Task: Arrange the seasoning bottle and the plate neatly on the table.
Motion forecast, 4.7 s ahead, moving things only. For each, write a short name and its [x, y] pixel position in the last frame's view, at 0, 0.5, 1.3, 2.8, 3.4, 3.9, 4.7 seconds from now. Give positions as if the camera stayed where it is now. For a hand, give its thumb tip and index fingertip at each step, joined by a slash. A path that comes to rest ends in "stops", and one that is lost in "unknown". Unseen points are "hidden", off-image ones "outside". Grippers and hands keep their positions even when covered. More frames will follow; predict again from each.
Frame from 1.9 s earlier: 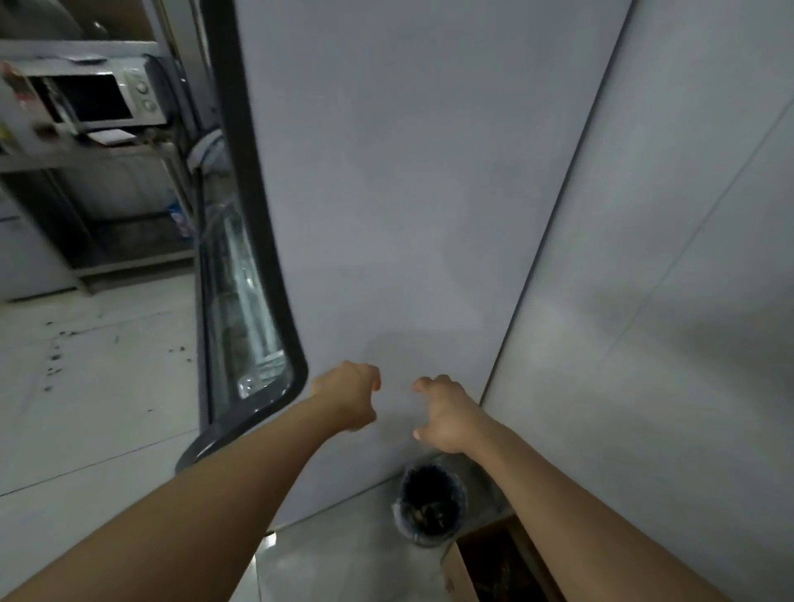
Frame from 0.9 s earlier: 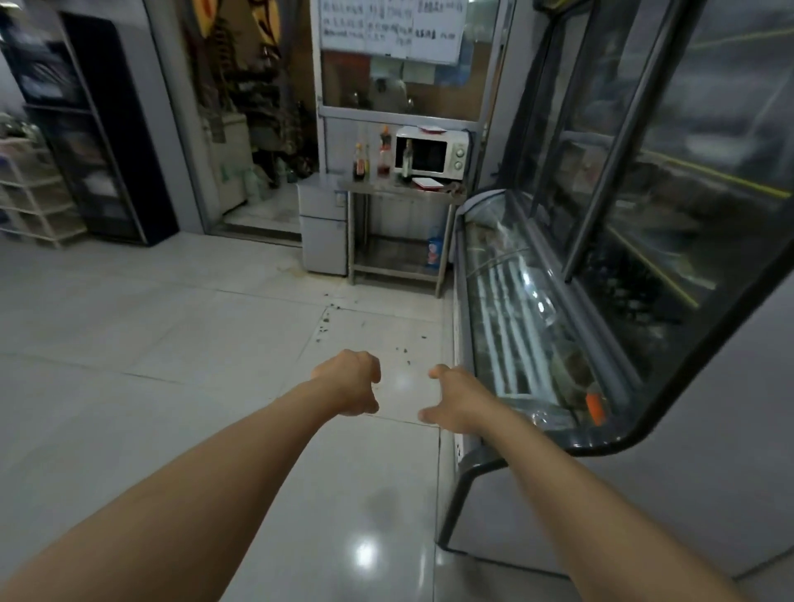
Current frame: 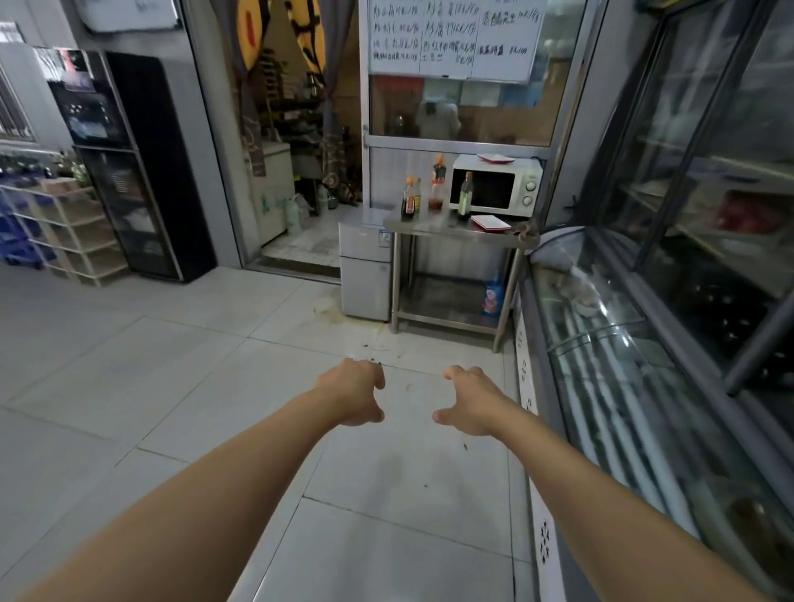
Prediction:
left hand: [383, 413]/[382, 382] [385, 288]/[385, 274] [423, 220]/[425, 213] [412, 183]/[409, 178] [410, 195]/[405, 188] [411, 198]/[405, 193] [403, 187]/[396, 181]
right hand: [431, 411]/[444, 369] [418, 287]/[432, 264] [444, 217]/[454, 204] [429, 183]/[434, 178] [423, 189]/[428, 184] [422, 194]/[427, 189] [412, 188]/[417, 188]

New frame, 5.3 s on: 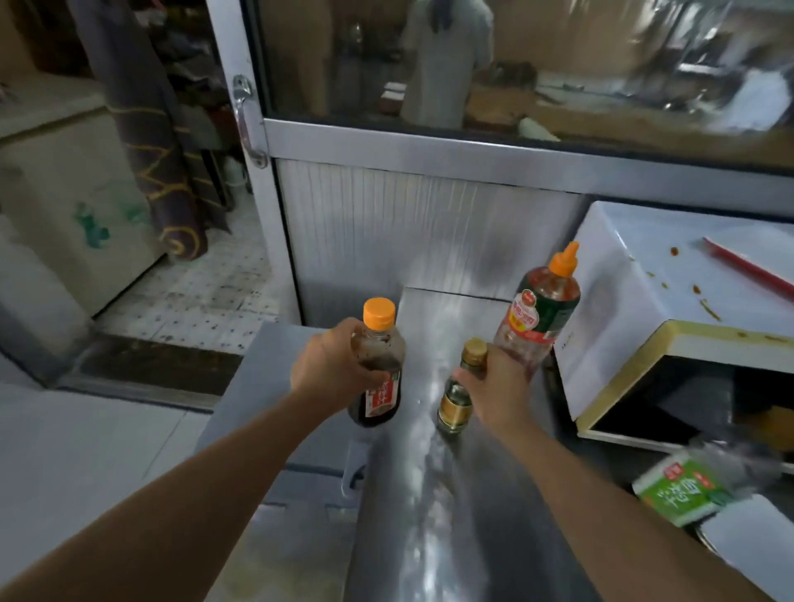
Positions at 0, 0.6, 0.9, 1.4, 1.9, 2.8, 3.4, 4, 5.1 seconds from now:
dark sauce bottle with orange cap and red label: [377, 364] [402, 303] [415, 282] [425, 263] [430, 264] stops
small green bottle with yellow label: [460, 389] [469, 313] [467, 288] [468, 274] [467, 278] [468, 270] stops
ketchup squeeze bottle with orange nozzle: [537, 317] [537, 317] [537, 317] [537, 317] [537, 317] [537, 317] [537, 317] [533, 318] [557, 338]
left hand: [384, 375]/[366, 343] [408, 310]/[396, 282] [421, 288]/[412, 262] [431, 269]/[423, 247] [434, 269]/[428, 248] [429, 271]/[422, 239] [476, 316]/[477, 271] [552, 337]/[531, 283] [579, 358]/[560, 303]
right hand: [456, 367]/[469, 367] [465, 287]/[476, 287] [465, 263]/[475, 263] [467, 252]/[476, 255] [467, 255]/[476, 255] [458, 260]/[488, 247] [502, 294]/[535, 271] [550, 361]/[601, 344] [728, 427]/[759, 437]

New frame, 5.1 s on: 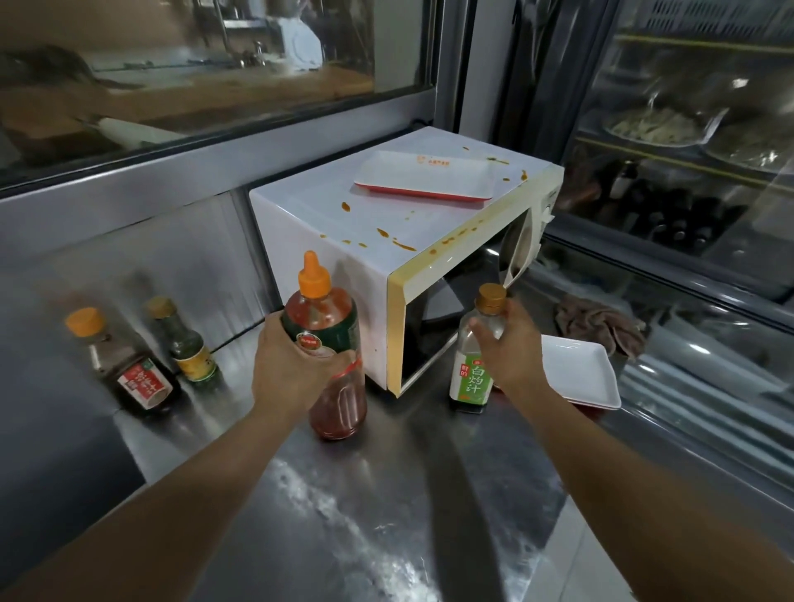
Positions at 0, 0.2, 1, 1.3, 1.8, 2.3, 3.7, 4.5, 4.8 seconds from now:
ketchup squeeze bottle with orange nozzle: [326, 351] [311, 350] [229, 303] [244, 284] [248, 275] [243, 262] stops
clear bottle with green label and gold cap: [478, 351] [473, 351] [325, 331] [305, 317] [295, 313] [288, 314] [196, 330] [211, 318] [211, 313]
left hand: [357, 354]/[302, 316] [343, 354]/[286, 314] [261, 302]/[204, 276] [270, 281]/[222, 259] [272, 274]/[228, 256] [259, 276]/[217, 254] [171, 369]/[166, 330] [180, 375]/[173, 340] [191, 376]/[185, 341]
right hand: [471, 320]/[486, 311] [466, 320]/[479, 311] [309, 277]/[332, 274] [288, 276]/[308, 262] [280, 281]/[302, 267] [273, 280]/[294, 267] [204, 325]/[217, 303] [211, 362]/[241, 334] [218, 365]/[245, 335]

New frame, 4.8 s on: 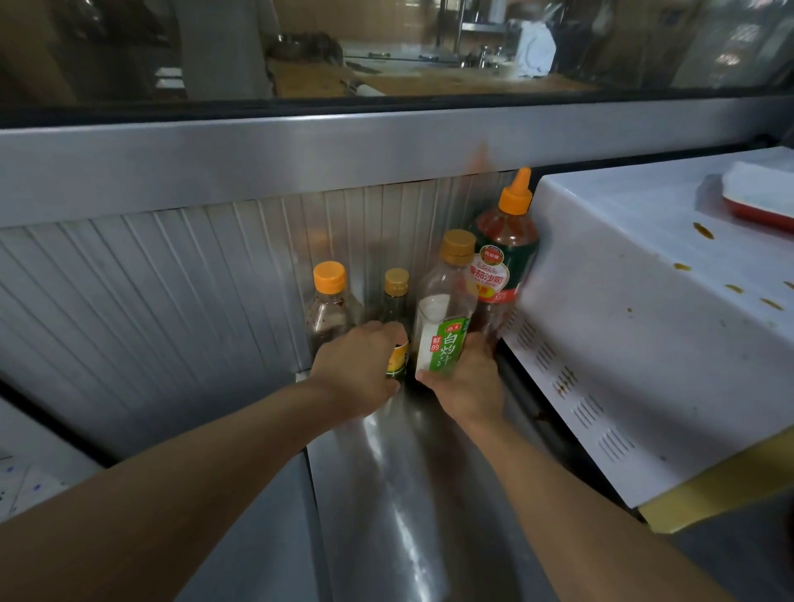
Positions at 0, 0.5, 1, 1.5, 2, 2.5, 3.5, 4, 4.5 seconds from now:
clear bottle with green label and gold cap: [444, 310] [441, 307] [441, 286] stops
white and red rectangular plate with orange logo: [760, 192] [760, 192] [760, 192] [760, 192] [760, 192] [760, 192] outside outside outside
left hand: [398, 377]/[403, 332] [389, 387]/[394, 346] [387, 397]/[393, 352] [385, 397]/[391, 354] [397, 401]/[403, 352] [605, 467]/[606, 369] outside/[756, 161] [741, 190]/[718, 179] outside
right hand: [416, 370]/[453, 345] [440, 359]/[460, 350] [426, 359]/[454, 348] [425, 366]/[454, 349] [454, 423]/[485, 347] [680, 449]/[748, 334] outside outside outside

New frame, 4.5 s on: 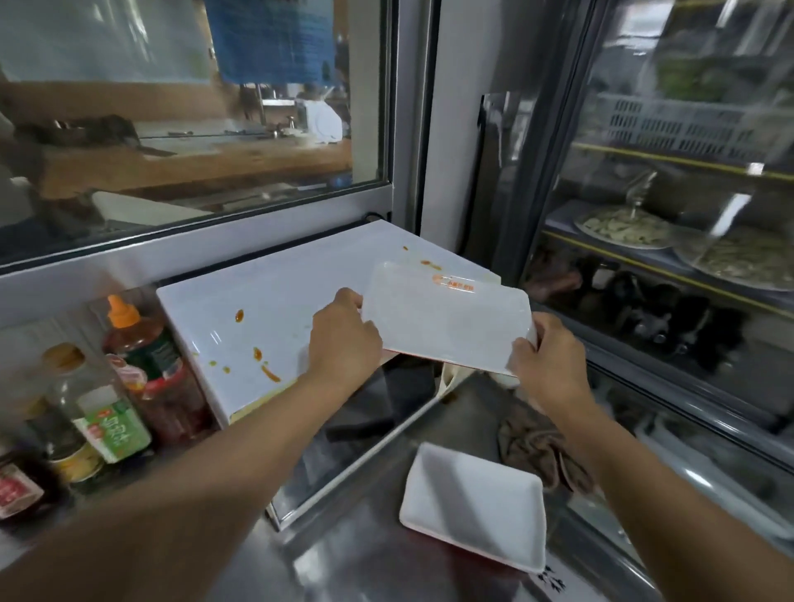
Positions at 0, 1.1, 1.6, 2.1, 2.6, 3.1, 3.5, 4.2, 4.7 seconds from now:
white and red rectangular plate with orange logo: [447, 318] [469, 499] [468, 498] [429, 529] outside outside [92, 559] [103, 527] [97, 511]
white and red rectangular plate: [474, 506] hidden [467, 516] [427, 554] outside outside [88, 583] [105, 543] [100, 532]
left hand: [360, 317]/[360, 302] [400, 497]/[399, 483] [404, 510]/[404, 495] [346, 558]/[351, 528] outside outside outside outside outside
right hand: [525, 340]/[527, 317] [541, 515]/[554, 506] [526, 517]/[542, 507] [499, 544]/[510, 534] outside outside/[201, 585] [144, 519]/[160, 504] [153, 484]/[163, 466] [119, 519]/[146, 470]

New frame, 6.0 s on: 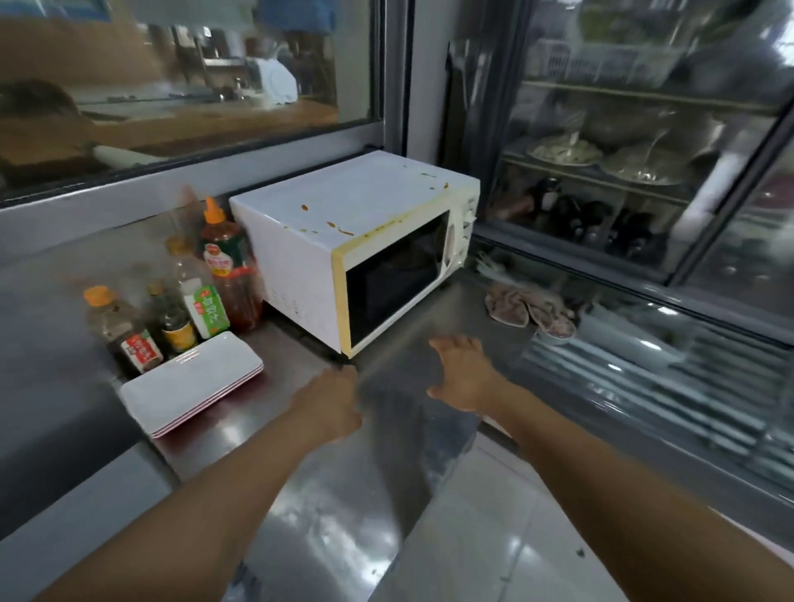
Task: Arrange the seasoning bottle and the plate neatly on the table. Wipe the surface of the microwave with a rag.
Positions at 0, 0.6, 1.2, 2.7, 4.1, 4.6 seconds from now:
brown rag: [528, 308] [528, 308] [513, 301] [471, 230] [443, 213] [439, 223]
left hand: [360, 412]/[350, 372] [529, 369]/[501, 333] [514, 312]/[495, 290] [459, 210]/[463, 205] [428, 167]/[435, 157] [429, 214]/[419, 180]
right hand: [423, 387]/[432, 335] [581, 348]/[570, 314] [545, 295]/[539, 282] [514, 194]/[518, 180] [486, 184]/[479, 184] [486, 176]/[483, 165]

